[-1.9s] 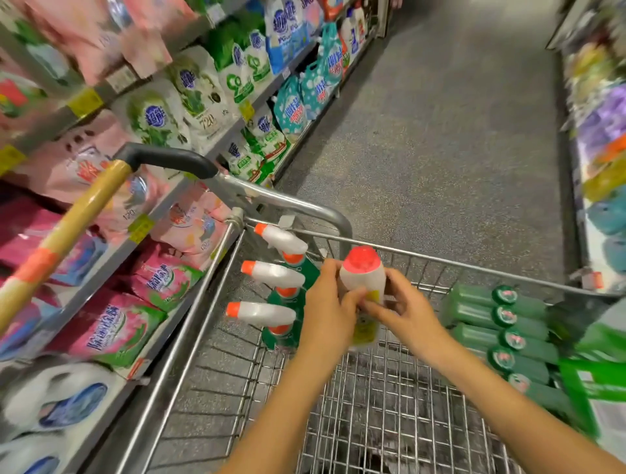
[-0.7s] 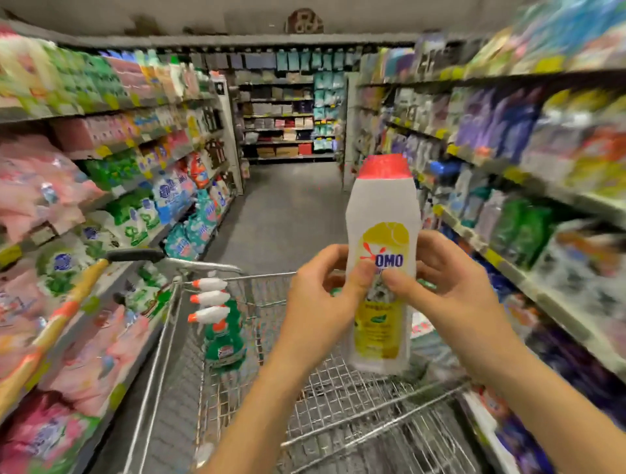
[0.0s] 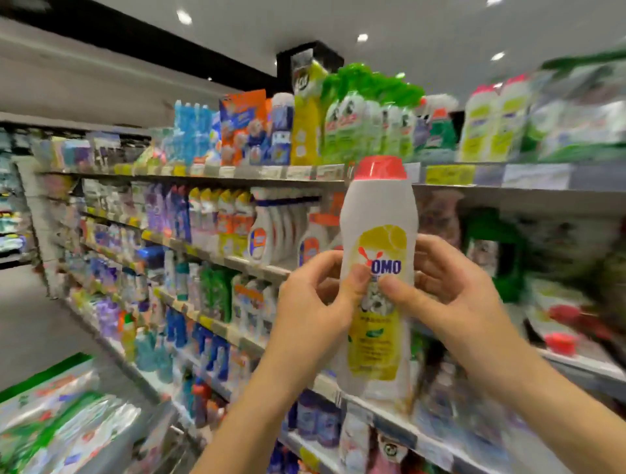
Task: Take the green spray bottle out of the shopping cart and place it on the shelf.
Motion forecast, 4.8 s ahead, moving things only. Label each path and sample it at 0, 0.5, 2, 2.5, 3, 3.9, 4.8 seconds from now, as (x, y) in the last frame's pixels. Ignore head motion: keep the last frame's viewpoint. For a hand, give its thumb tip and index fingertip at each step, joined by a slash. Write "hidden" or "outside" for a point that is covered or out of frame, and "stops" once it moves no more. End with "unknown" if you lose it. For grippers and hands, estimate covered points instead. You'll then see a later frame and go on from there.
white OMO bottle with red cap: (378, 279) (548, 150) (466, 125) stops
left hand: (367, 266)/(374, 264) (522, 145)/(523, 151) (473, 133)/(464, 130) (469, 138)/(459, 136) (472, 114)/(458, 122) (422, 206)/(420, 223) outside
right hand: (381, 282)/(381, 247) (536, 152)/(524, 126) (466, 121)/(479, 117) unknown

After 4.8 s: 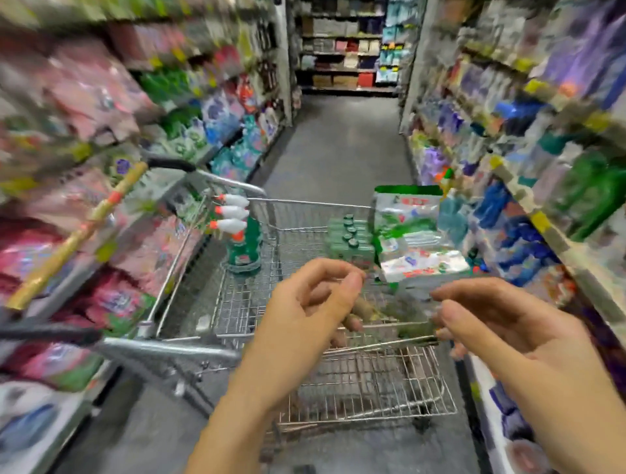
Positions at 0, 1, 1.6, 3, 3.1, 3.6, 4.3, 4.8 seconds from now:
green spray bottle with white trigger: (242, 250) (240, 239) (242, 246) outside hidden hidden hidden hidden
left hand: (365, 284)/(369, 285) (254, 252)/(237, 244) (250, 251)/(240, 247) outside unknown
right hand: (455, 328)/(433, 297) (253, 246)/(254, 228) (249, 264)/(242, 245) outside unknown

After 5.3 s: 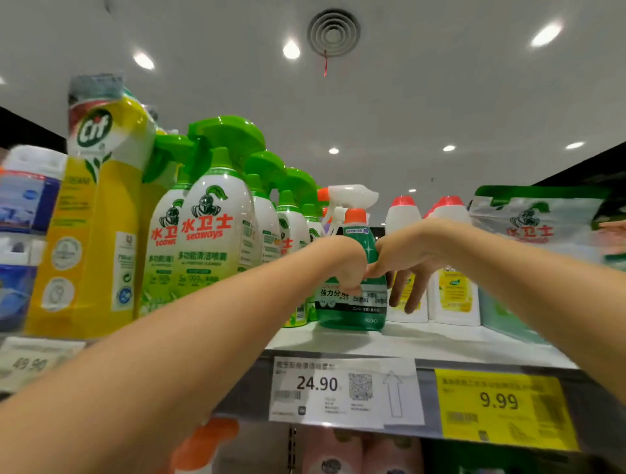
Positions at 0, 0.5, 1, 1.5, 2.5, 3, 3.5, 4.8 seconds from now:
green spray bottle with white trigger: (354, 266) (360, 269) (361, 269) (362, 269) (422, 270) stops

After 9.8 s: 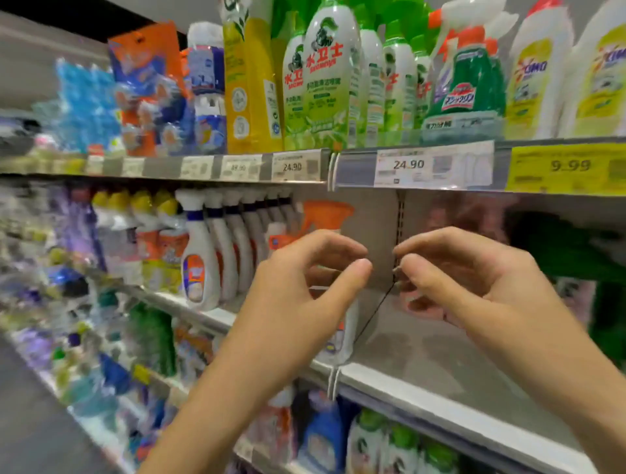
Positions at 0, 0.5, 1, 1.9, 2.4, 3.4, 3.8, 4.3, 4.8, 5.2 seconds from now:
green spray bottle with white trigger: hidden hidden hidden hidden hidden hidden hidden hidden (505, 134) outside

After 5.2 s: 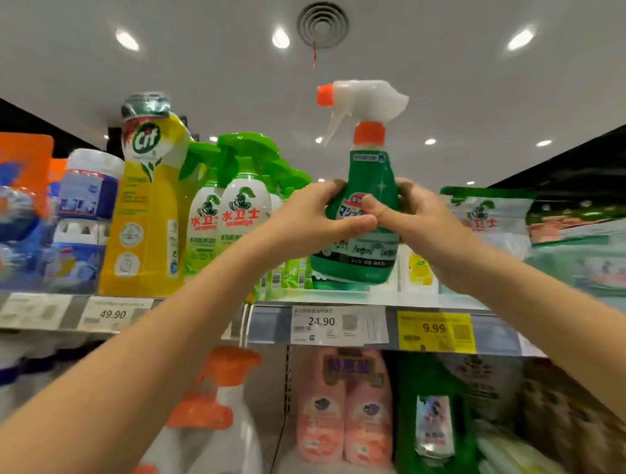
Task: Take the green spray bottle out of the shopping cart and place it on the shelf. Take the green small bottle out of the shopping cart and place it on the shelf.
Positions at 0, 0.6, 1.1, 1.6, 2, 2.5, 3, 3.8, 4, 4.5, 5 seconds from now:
green spray bottle with white trigger: (363, 200) (335, 244) (334, 245) (338, 242) (334, 245) (334, 245) hidden hidden hidden hidden hidden
left hand: (376, 221)/(368, 198) (353, 257)/(338, 244) (345, 260)/(330, 245) (349, 247)/(335, 230) (328, 303)/(330, 284) outside unknown
right hand: (362, 198)/(359, 187) (333, 243)/(328, 238) (331, 248)/(343, 260) (343, 226)/(351, 228) (375, 310)/(368, 280) outside unknown

